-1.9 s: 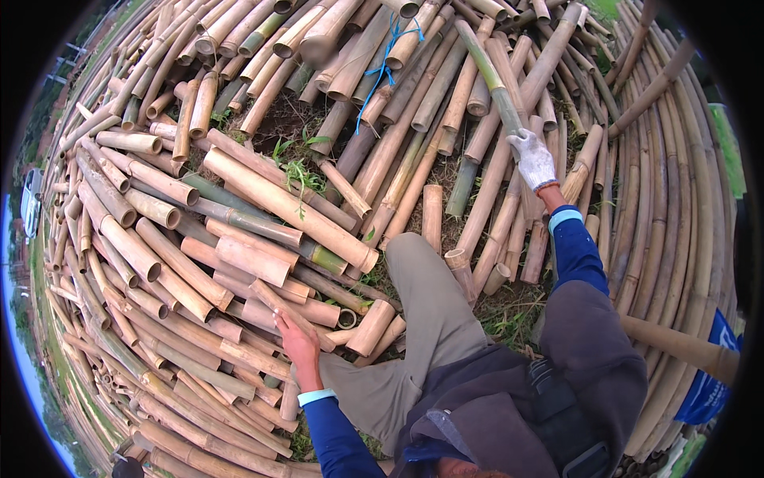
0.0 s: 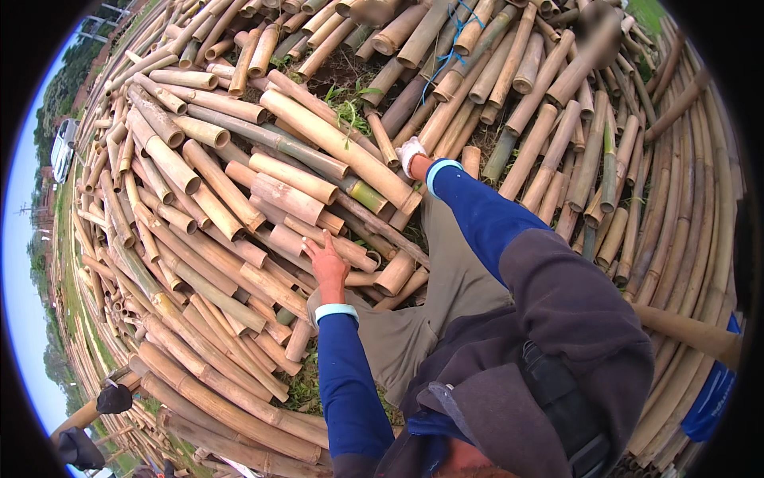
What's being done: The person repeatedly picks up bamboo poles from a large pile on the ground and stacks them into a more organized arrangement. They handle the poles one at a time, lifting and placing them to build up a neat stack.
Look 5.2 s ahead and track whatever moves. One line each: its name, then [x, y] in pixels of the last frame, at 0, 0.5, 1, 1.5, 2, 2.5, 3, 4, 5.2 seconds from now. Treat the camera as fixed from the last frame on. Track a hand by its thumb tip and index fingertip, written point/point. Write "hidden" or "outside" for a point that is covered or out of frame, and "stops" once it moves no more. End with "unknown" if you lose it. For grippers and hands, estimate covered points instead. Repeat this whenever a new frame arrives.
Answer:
long tan bamboo pole: [442, 122] [440, 131] [488, 143] [520, 127] [539, 165] [496, 236] [466, 318] [254, 473] [268, 461]
left hand: [342, 262]/[327, 228] [333, 257]/[328, 226] [342, 239]/[328, 227] [468, 252]/[427, 211] [441, 299]/[411, 283] [410, 384]/[386, 336] [367, 450]/[344, 428] [326, 460]/[304, 465] [271, 467]/[259, 470]
right hand: [409, 164]/[406, 156] [413, 175]/[408, 162] [462, 184]/[450, 179] [478, 191]/[462, 179] [518, 147]/[514, 136] [468, 169]/[455, 170] [469, 189]/[456, 188] [312, 396]/[299, 379] [396, 311]/[395, 293]

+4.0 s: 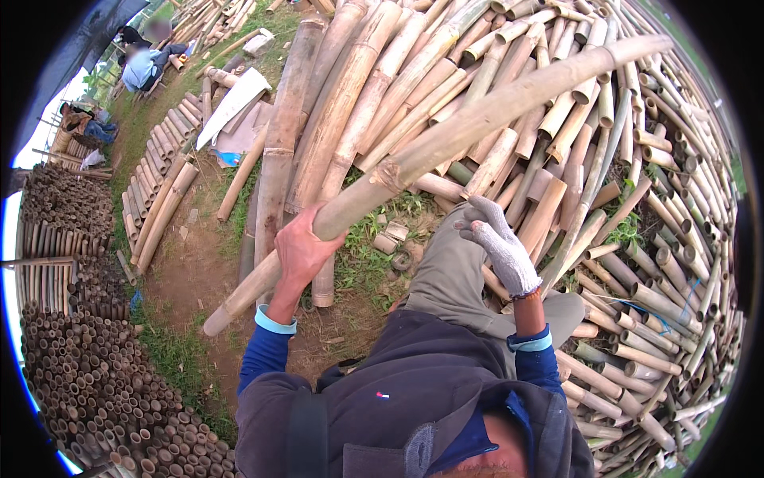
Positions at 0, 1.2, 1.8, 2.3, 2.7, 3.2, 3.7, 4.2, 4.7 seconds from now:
long tan bamboo pole: [424, 153] [262, 150] [275, 140] stops
long grey bamboo pole: [625, 273] [625, 273] [625, 273] [625, 273] [625, 273] [625, 273] [622, 280] [620, 293] [624, 292]
short brown bamboo piece: hidden [619, 204] [619, 204] [619, 204] [626, 209] [631, 278] stops
left hand: [343, 232]/[327, 203] [242, 152]/[234, 138] [257, 169]/[248, 162] [381, 238]/[381, 224] [560, 201]/[568, 187] [556, 189]/[560, 173] [552, 186]/[557, 172] [552, 189]/[554, 174] [549, 183]/[550, 170]
right hand: [478, 224]/[472, 202] [513, 287]/[514, 281] [586, 289]/[589, 288] [597, 229]/[613, 241] [586, 241]/[596, 245] [600, 259]/[603, 252] [587, 255]/[591, 249] [588, 268]/[592, 263] [583, 279]/[592, 261]

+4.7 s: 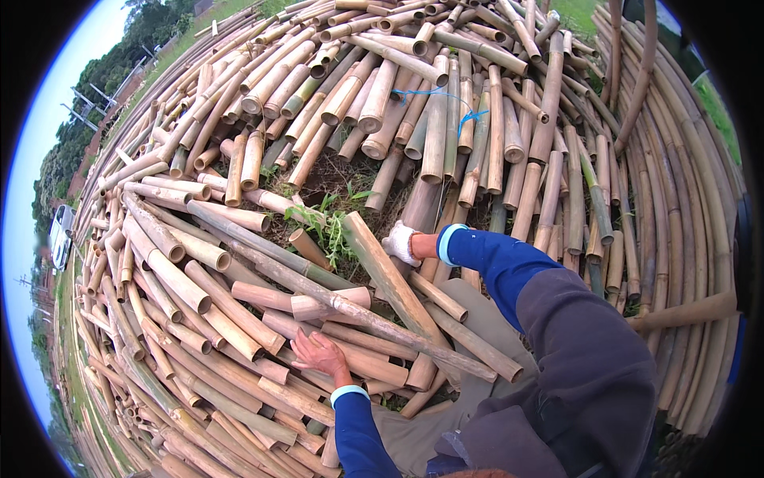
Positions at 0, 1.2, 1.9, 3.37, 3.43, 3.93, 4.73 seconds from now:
long grey bamboo pole: [425, 197] [480, 162] [434, 243] outside outside outside outside
left hand: [314, 332]/[300, 328] [452, 281]/[426, 277] [324, 430]/[286, 397] outside outside outside outside
right hand: [417, 263]/[394, 248] [464, 252]/[461, 246] [453, 262]/[446, 258] [445, 475]/[430, 477] [442, 472]/[429, 474] [388, 406]/[363, 390] [303, 472]/[287, 452]

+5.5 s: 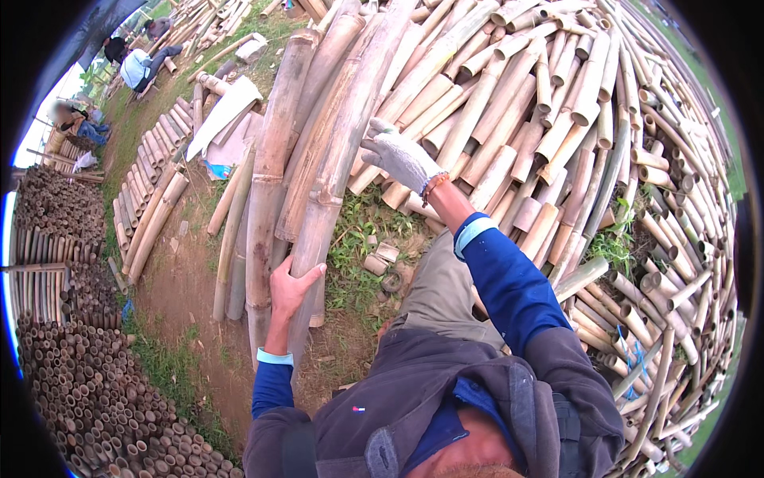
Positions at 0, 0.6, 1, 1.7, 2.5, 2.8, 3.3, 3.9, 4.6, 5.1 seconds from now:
long grey bamboo pole: [337, 167] [346, 141] [382, 149] [413, 117] [416, 156] stops
greenish-tan bamboo pole: hidden hidden hidden hidden [636, 300] [641, 309] [637, 374] [541, 325] [288, 135] [243, 182]
thin tan bamboo stick: hidden hidden [575, 336] [603, 383] [585, 419] stops
left hand: [322, 266]/[307, 253] [334, 209]/[302, 197] [385, 214]/[354, 199] [390, 207]/[362, 187] [512, 260]/[519, 219] [514, 261]/[522, 222] [525, 255]/[528, 227] [504, 343]/[513, 316] [280, 242]/[248, 210] [227, 232]/[218, 218]
right hand: [373, 134]/[369, 121] [453, 237]/[439, 226] [541, 310]/[561, 296] [563, 412]/[581, 405] [620, 277]/[611, 280] [621, 288]/[617, 286] [610, 389]/[605, 361] [469, 335]/[457, 329] [495, 300]/[491, 291] [490, 301]/[492, 291]

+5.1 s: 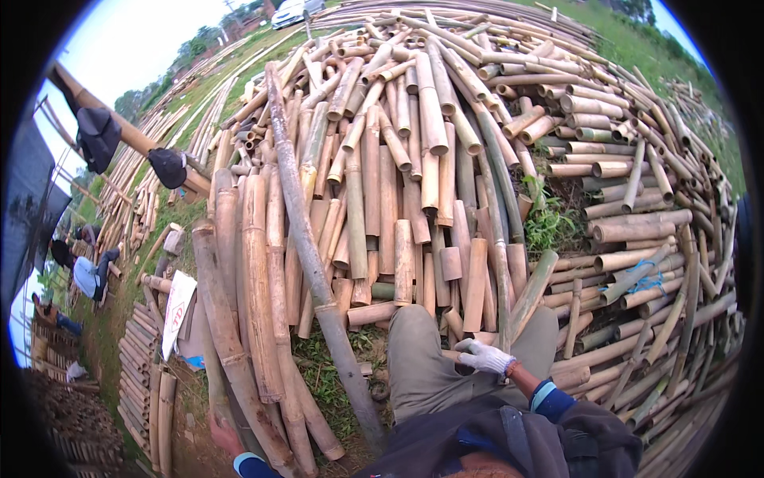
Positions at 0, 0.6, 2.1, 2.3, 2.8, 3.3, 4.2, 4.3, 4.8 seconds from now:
short thick tan bamboo pole: [638, 214] [638, 214] [544, 299] [490, 329] [202, 414] [204, 371] hidden hidden hidden
left hand: [224, 421]/[211, 413] [442, 277]/[434, 254] [514, 319]/[507, 320] [501, 354]/[491, 340] [272, 393]/[231, 390] [204, 395]/[195, 389] [474, 257]/[473, 246] [471, 259]/[471, 249] [471, 262]/[469, 253]
right hand: [460, 358]/[460, 347] [566, 286]/[566, 284] [507, 350]/[498, 345] [480, 396]/[477, 378] [494, 338]/[488, 325] [464, 355]/[460, 342] [575, 247]/[585, 241] [580, 238]/[591, 235] [581, 229]/[588, 224]

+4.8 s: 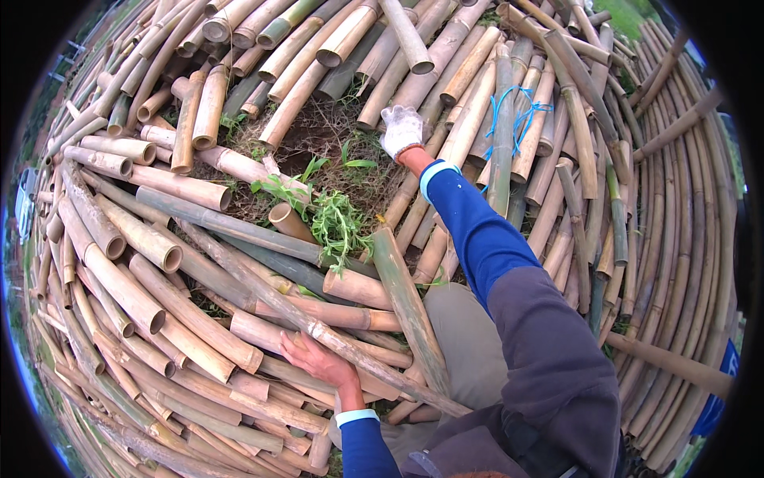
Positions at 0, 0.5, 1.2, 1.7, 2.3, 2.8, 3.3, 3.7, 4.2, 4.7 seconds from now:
thick pinkish bamboo pole: [432, 62] [507, 82] [527, 95] [535, 234] [477, 408] outside outside outside outside outside
left hand: [317, 338]/[305, 332] [317, 336]/[306, 328] [326, 327]/[317, 317] [314, 329]/[297, 313] [444, 434]/[418, 403] outside outside outside outside outside
right hand: [384, 131]/[386, 115] [519, 166]/[515, 143] [516, 129]/[539, 118] [493, 326]/[471, 311] [470, 369]/[448, 363] [398, 462]/[375, 426] outside [377, 466]/[361, 443] [385, 425]/[374, 407] [397, 414]/[383, 384]

